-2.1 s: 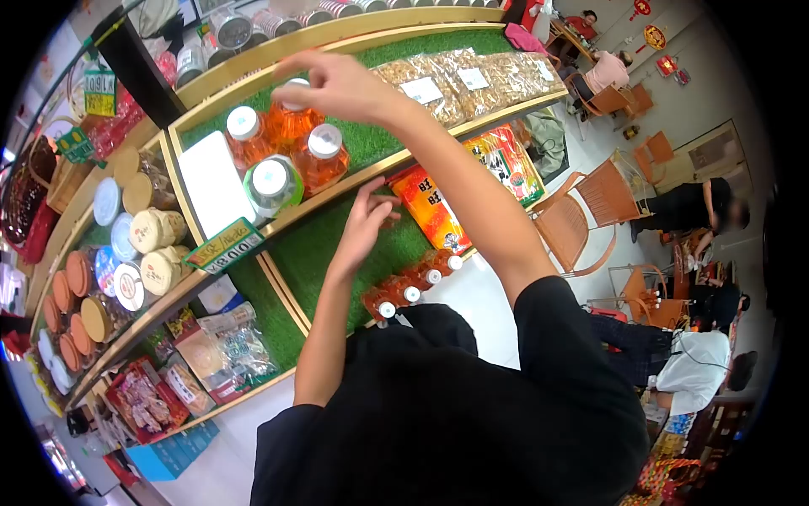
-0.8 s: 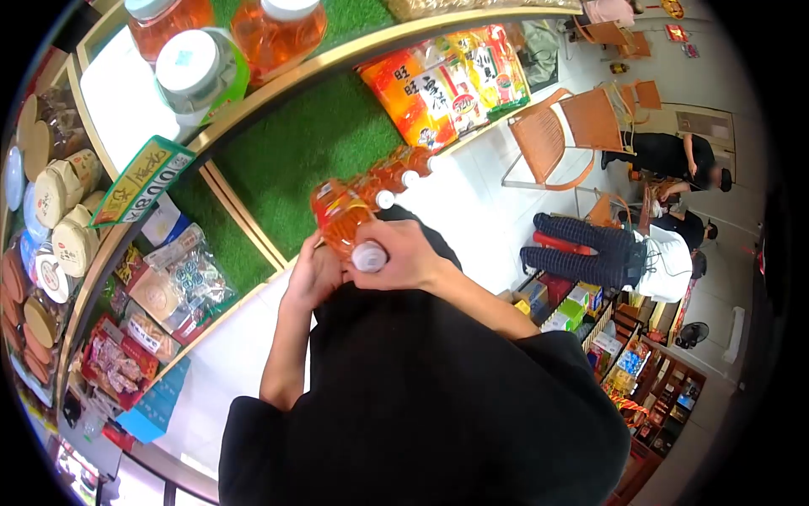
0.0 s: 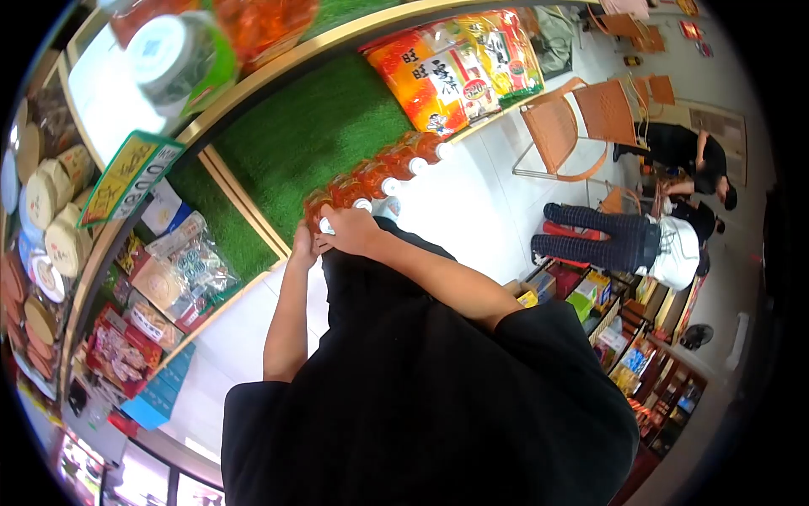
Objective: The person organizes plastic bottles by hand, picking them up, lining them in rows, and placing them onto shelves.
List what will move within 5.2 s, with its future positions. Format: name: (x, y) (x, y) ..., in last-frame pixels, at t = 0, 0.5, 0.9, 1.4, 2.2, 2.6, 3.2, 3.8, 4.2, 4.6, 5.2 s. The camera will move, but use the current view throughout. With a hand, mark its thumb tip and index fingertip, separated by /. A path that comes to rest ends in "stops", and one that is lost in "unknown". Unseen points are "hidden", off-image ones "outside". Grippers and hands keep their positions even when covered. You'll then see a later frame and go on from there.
orange drink bottle with white cap: (268, 25) (268, 25) (268, 25) (268, 25) outside (305, 73) (278, 255) (299, 235) stops
orange drink bottle with white cap: (142, 18) (142, 18) (142, 18) (142, 18) (142, 18) (142, 18) (142, 18) (142, 18) (142, 18) (141, 18) outside
left hand: (307, 216)/(327, 218) (329, 224)/(336, 224) (347, 258)/(348, 264) (316, 273)/(318, 275) (232, 93)/(276, 63) (247, 124)/(301, 119) (254, 254)/(281, 283) (288, 226)/(294, 247) (290, 213)/(287, 204) (344, 119)/(331, 58) (341, 70)/(286, 6)
right hand: (321, 237)/(329, 218) (637, 495)/(641, 499) (626, 470)/(619, 454) (432, 286)/(433, 292) (248, 22)/outside (303, 148)/(335, 103) (274, 295)/(273, 276) (299, 258)/(295, 238) (294, 214)/(296, 209) unknown

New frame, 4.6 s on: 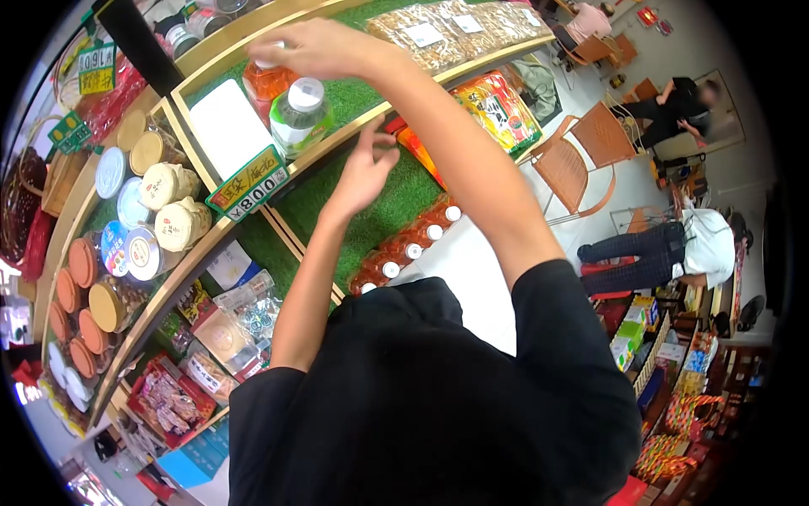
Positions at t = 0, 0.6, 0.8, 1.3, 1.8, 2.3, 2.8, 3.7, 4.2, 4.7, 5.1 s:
orange drink bottle with white cap: (268, 81) (354, 85) (384, 105) (374, 238) (338, 274) (340, 271) (329, 269) (333, 253) hidden hidden hidden
left hand: (396, 154)/(382, 121) (393, 118)/(354, 88) (401, 152)/(378, 103) (379, 265)/(357, 228) (337, 285)/(333, 260) (355, 282)/(338, 253) (348, 283)/(335, 254) (356, 276)/(349, 259) (354, 273)/(348, 255) (354, 253)/(339, 243) (362, 259)/(345, 248)
right hand: (257, 50)/(257, 34) (381, 85)/(389, 71) (409, 128)/(425, 112) (376, 236)/(382, 223) (345, 287)/(336, 270) (385, 278)/(380, 261) (456, 315)/(457, 311) (464, 326)/(459, 329) (409, 416)/(407, 416) (408, 431)/(405, 426) (540, 375)/(534, 371)

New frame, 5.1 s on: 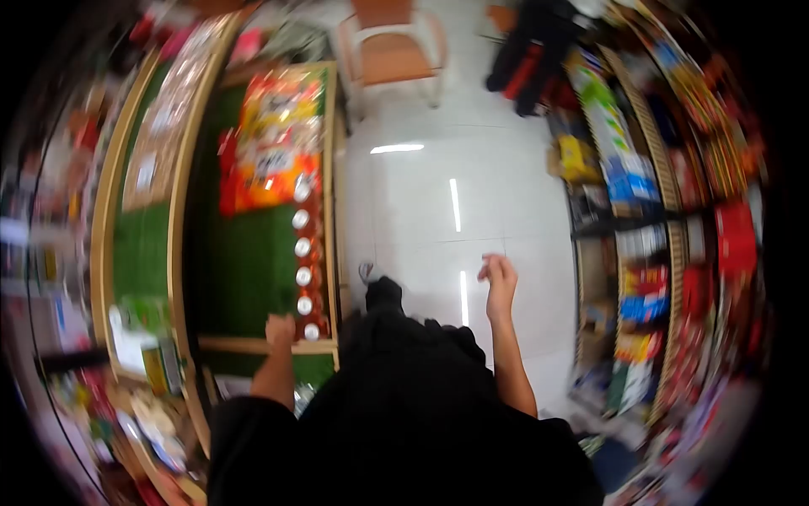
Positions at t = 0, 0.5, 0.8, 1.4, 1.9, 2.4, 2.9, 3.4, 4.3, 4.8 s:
orange drink bottle with white cap: hidden hidden hidden (318, 368) (297, 332) stops
left hand: (291, 317)/(278, 321) (284, 309)/(282, 314) (280, 308)/(279, 313) (285, 360)/(294, 370) (270, 276)/(261, 290) (281, 200)/(282, 204) (291, 204)/(292, 211) (286, 206)/(292, 211) (296, 198)/(298, 203) (293, 199)/(297, 206)
right hand: (493, 259)/(484, 261) (114, 256)/(145, 282) (116, 214)/(145, 234) (395, 137)/(397, 141) (325, 109)/(333, 118) (325, 106)/(338, 106) (342, 129)/(338, 116) (341, 120)/(346, 116) (332, 108)/(335, 113) (336, 118)/(339, 116)

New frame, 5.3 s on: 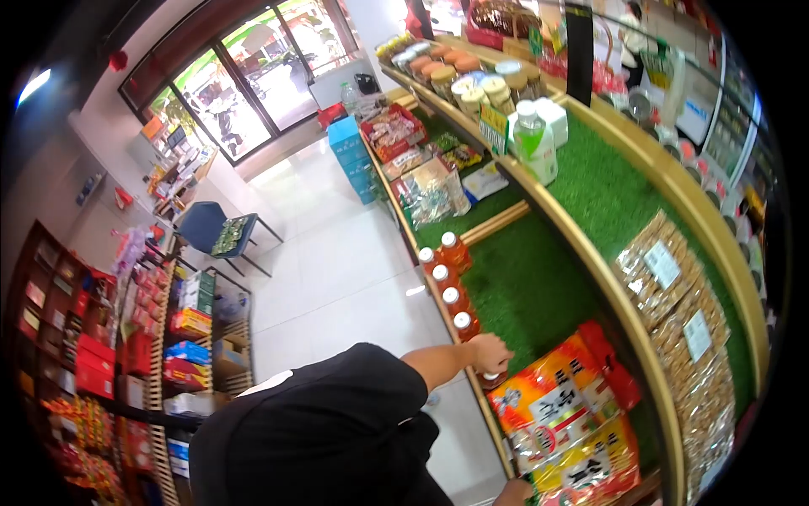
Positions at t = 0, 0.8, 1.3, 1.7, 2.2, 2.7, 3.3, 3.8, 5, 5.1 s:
right hand: (515, 483)/(516, 487) (516, 485)/(518, 488) (528, 481)/(519, 489) (529, 486)/(519, 487) (528, 481)/(519, 486) (528, 481)/(521, 485) (523, 481)/(520, 489) (534, 490)/(514, 499) stops

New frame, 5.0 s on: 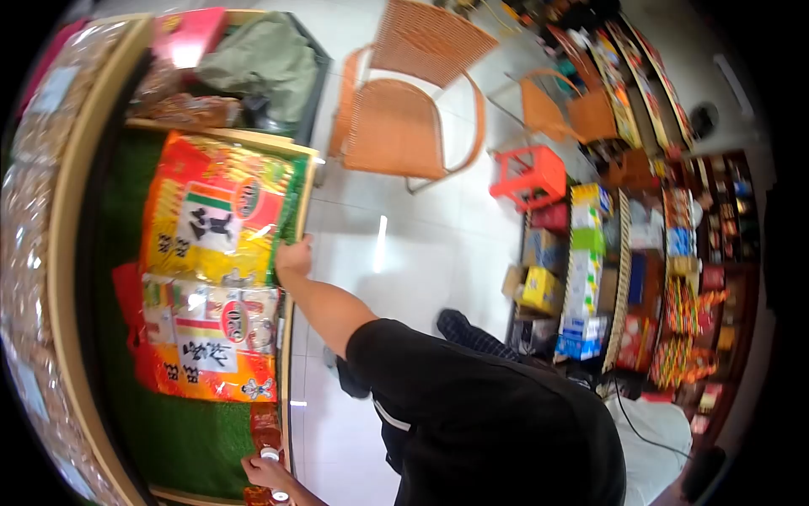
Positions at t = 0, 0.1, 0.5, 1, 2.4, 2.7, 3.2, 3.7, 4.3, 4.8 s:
left hand: (252, 461)/(257, 461) (252, 459)/(257, 460) (251, 455)/(254, 457) (249, 457)/(253, 455) (252, 458)/(253, 455) (250, 456)/(252, 453) (245, 454)/(250, 448) (281, 467)/(257, 459) (320, 486)/(289, 486) (345, 463)/(333, 456)
right hand: (282, 242)/(305, 239) (282, 241)/(305, 239) (284, 241)/(306, 238) (382, 300)/(382, 306) (307, 264)/(301, 263) (303, 306)/(302, 311) (280, 455)/(260, 439) (274, 439)/(250, 432) (381, 402)/(374, 394) (497, 399)/(492, 396)

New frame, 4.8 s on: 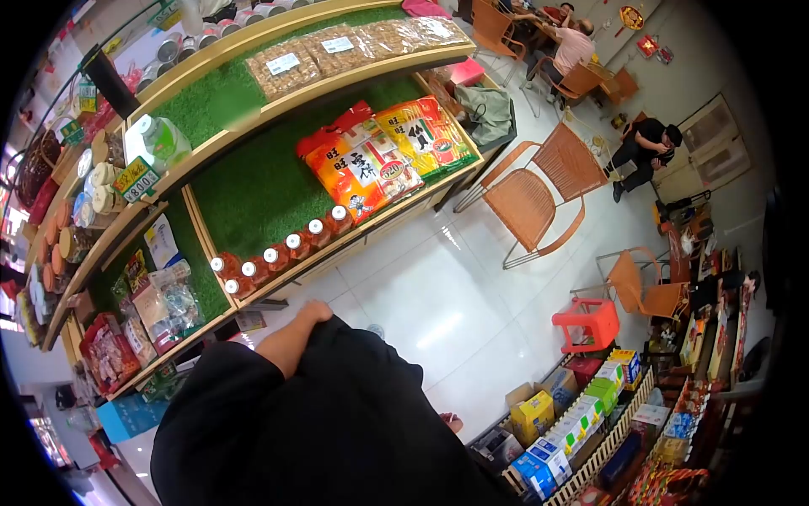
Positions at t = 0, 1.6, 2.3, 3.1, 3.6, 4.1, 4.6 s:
clear bottle with green and white label: (162, 140) (162, 140) (162, 140) (162, 140) (162, 140) (165, 144) (197, 160)
left hand: (327, 311)/(321, 306) (242, 282)/(242, 294) (251, 304)/(252, 310) (239, 290)/(244, 294) (236, 296)/(242, 293) (164, 173)/(181, 161) (198, 183)/(202, 176)
right hand: (455, 414)/(451, 411) (310, 242)/(309, 252) (288, 253)/(296, 255) (315, 234)/(313, 243) (260, 207)/(262, 205) (152, 137)/(151, 130) (210, 198)/(197, 188)

